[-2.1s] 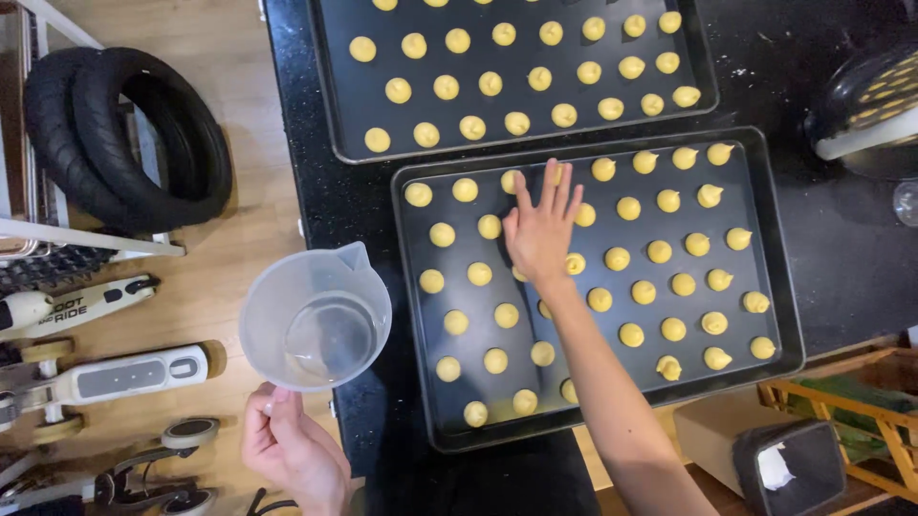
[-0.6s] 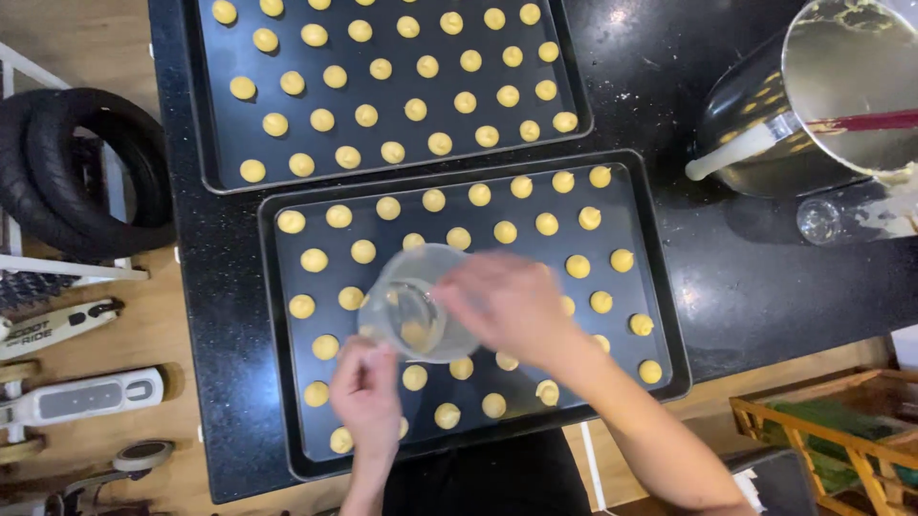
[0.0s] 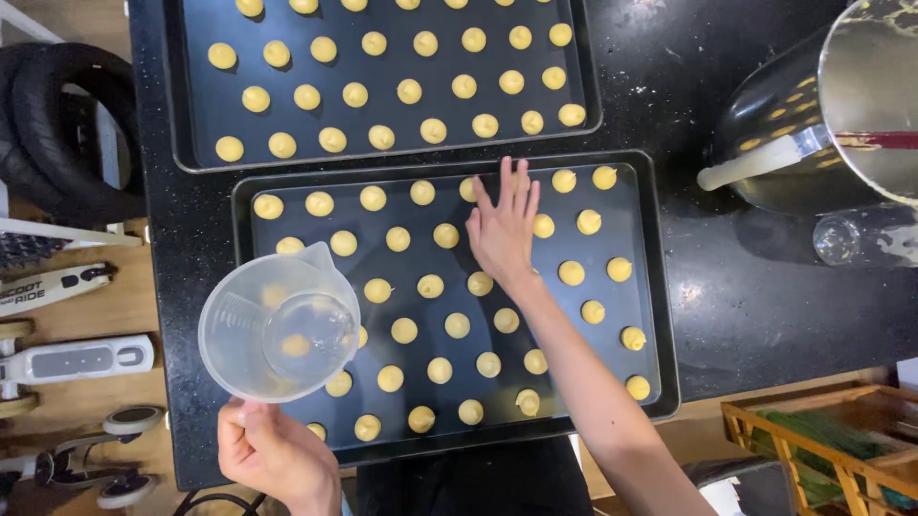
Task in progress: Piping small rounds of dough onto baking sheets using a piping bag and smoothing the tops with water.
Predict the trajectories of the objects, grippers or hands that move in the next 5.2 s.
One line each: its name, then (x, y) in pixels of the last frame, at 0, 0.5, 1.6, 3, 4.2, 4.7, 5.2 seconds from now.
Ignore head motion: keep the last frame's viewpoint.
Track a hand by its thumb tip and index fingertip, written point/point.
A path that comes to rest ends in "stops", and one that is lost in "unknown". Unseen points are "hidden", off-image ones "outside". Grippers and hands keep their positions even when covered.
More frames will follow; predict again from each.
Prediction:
clear plastic measuring jug: (283, 325) (311, 318) (330, 334) (350, 339) (236, 363) (205, 363) (247, 346)
left hand: (255, 401)/(270, 417) (284, 393)/(297, 416) (301, 411)/(321, 430) (322, 412)/(331, 431) (195, 444)/(209, 467) (165, 442)/(177, 466) (211, 395)/(190, 428)
right hand: (477, 211)/(477, 178) (534, 201)/(534, 172) (613, 194)/(616, 164) (613, 230)/(616, 201) (494, 246)/(496, 216) (455, 243)/(455, 212) (328, 344)/(318, 317)

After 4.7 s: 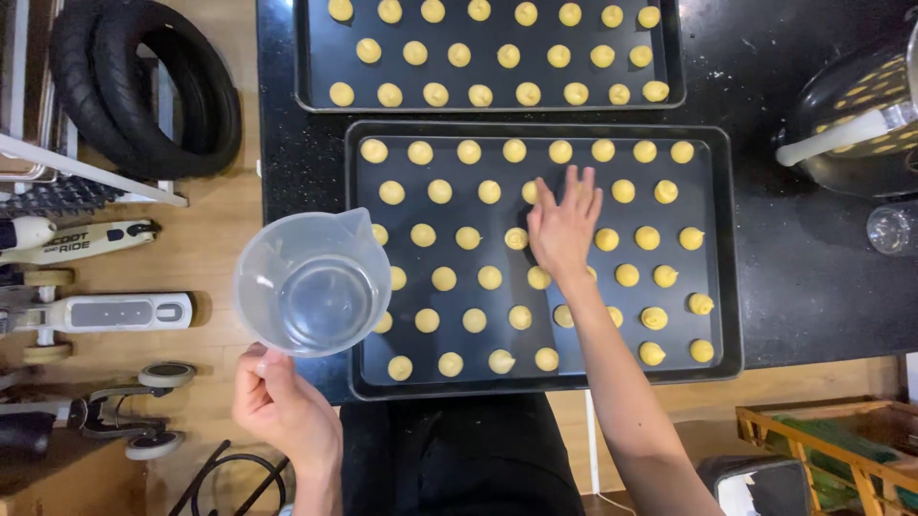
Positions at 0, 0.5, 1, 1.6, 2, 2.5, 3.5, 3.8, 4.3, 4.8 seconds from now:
clear plastic measuring jug: (314, 284) (353, 273) (338, 273) (236, 257) (245, 256) (247, 260) outside outside outside (81, 282)
left hand: (276, 352)/(284, 377) (315, 315)/(296, 343) (290, 309)/(277, 334) (188, 311)/(190, 336) (195, 307)/(192, 337) (197, 312)/(195, 341) outside outside outside (18, 359)/(39, 394)
right hand: (535, 210)/(538, 179) (445, 275)/(432, 250) (419, 240)/(423, 241) (506, 205)/(513, 181) (441, 203)/(444, 175) (396, 201)/(394, 170) (126, 371)/(128, 364) (60, 436)/(40, 435) (40, 136)/(48, 135) (398, 258)/(397, 226)

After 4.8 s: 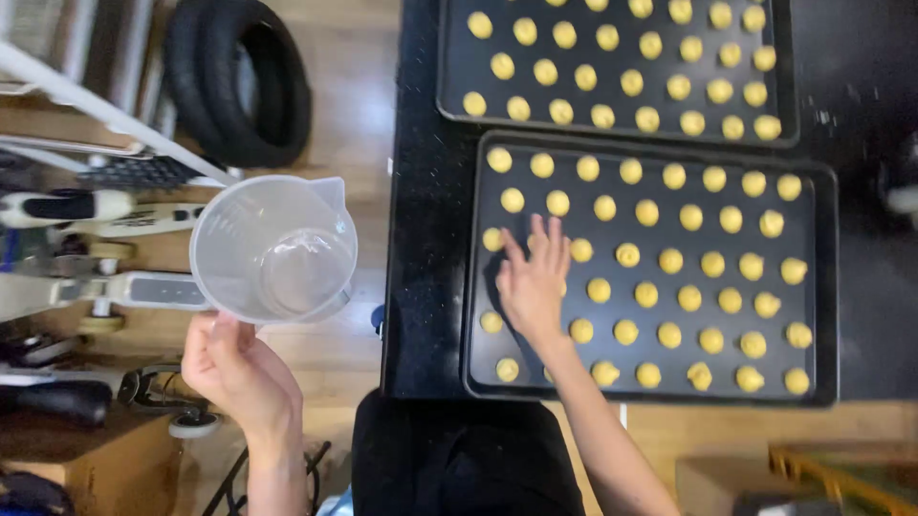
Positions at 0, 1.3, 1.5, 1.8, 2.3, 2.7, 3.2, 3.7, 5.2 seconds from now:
clear plastic measuring jug: (277, 251) (362, 232) (384, 242) (423, 257) (490, 294) (617, 379) (548, 316) (550, 315) (633, 361)
left hand: (226, 314)/(238, 348) (298, 273)/(287, 304) (323, 284)/(314, 316) (363, 306)/(359, 334) (440, 344)/(435, 367) (586, 394)/(558, 412) (497, 354)/(487, 382) (498, 350)/(485, 379) (584, 394)/(570, 423)
right hand: (510, 260)/(512, 230) (594, 279)/(612, 253) (595, 275)/(617, 246) (656, 285)/(675, 260) (650, 295)/(670, 261) (578, 375)/(583, 370) (698, 316)/(701, 289) (671, 305)/(693, 268) (810, 320)/(838, 297)

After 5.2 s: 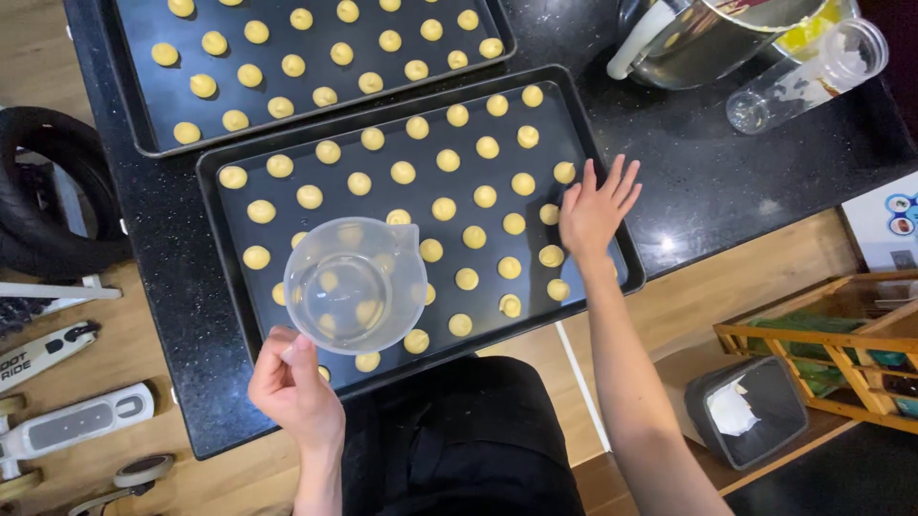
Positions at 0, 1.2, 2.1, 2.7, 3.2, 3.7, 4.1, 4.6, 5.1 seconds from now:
clear plastic measuring jug: (354, 285) (510, 311) (388, 308) (414, 305) (426, 299) (464, 307) (480, 312) (412, 300) (395, 303)
left hand: (308, 334)/(307, 366) (481, 335)/(460, 355) (348, 365)/(358, 383) (374, 360)/(380, 379) (387, 350)/(391, 371) (428, 345)/(419, 371) (477, 348)/(461, 370) (376, 352)/(378, 376) (356, 358)/(361, 380)
right hand: (569, 188)/(582, 159) (501, 323)/(508, 323) (617, 237)/(625, 213) (601, 249)/(607, 223) (589, 264)/(603, 231) (623, 250)/(629, 221) (478, 327)/(475, 311) (605, 239)/(608, 211) (538, 228)/(534, 198)

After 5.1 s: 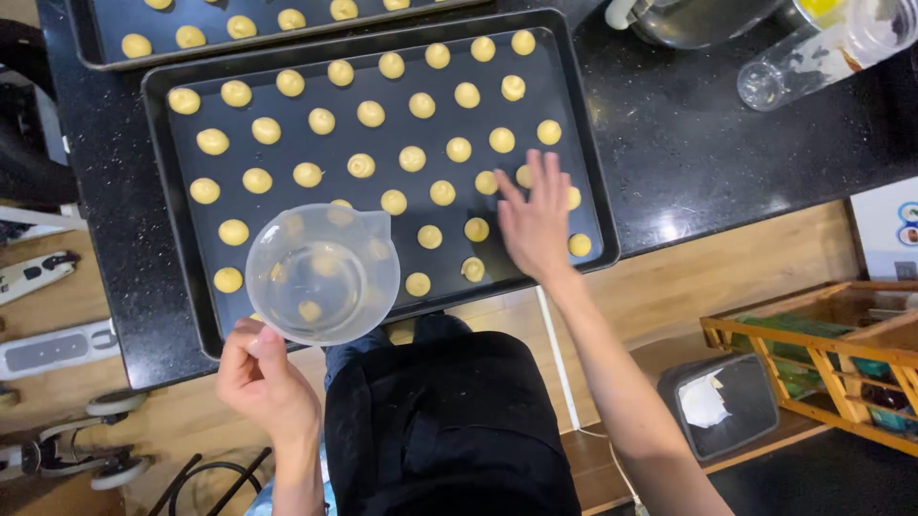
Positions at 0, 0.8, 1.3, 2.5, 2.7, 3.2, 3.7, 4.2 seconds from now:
clear plastic measuring jug: (323, 274) (187, 265) (127, 271) (119, 293) (68, 272) outside outside (4, 277)
left hand: (269, 329)/(276, 352) (121, 325)/(137, 350) (56, 332)/(74, 355) (87, 326)/(52, 354) (8, 319)/outside outside stops
right hand: (506, 207)/(504, 172) (440, 210)/(439, 177) (403, 220)/(405, 186) (139, 315)/(157, 311) (222, 229)/(232, 220) (289, 227)/(290, 191) (252, 239)/(248, 203) (245, 282)/(249, 252)

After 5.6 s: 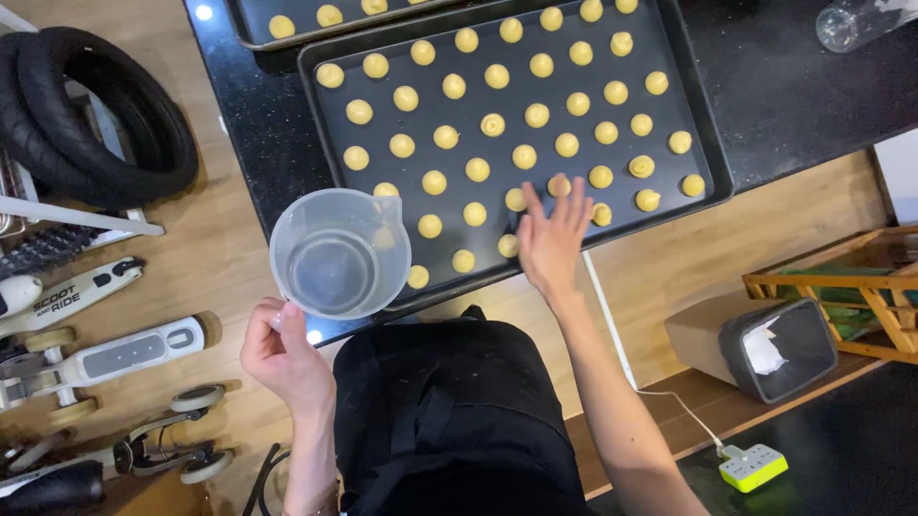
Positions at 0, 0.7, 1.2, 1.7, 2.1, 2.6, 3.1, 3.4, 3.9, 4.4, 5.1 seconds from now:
clear plastic measuring jug: (340, 254) (480, 268) (463, 244) (459, 240) (479, 245) (483, 249) (485, 251) (489, 247) (494, 249) (486, 242) (487, 254)
left hand: (294, 303)/(296, 332) (458, 296)/(435, 321) (422, 284)/(415, 311) (420, 287)/(424, 306) (443, 290)/(447, 314) (451, 296)/(455, 320) (453, 297)/(459, 319) (456, 295)/(461, 316) (461, 293)/(465, 314) (457, 290)/(460, 321) (453, 302)/(459, 325)
right hand: (527, 218)/(531, 186) (469, 280)/(474, 272) (605, 189)/(595, 181) (619, 193)/(626, 164) (630, 193)/(634, 160) (663, 182)/(661, 150) (669, 177)/(669, 143) (658, 190)/(663, 156) (693, 162)/(702, 140) (720, 196)/(726, 167) (671, 193)/(670, 171)

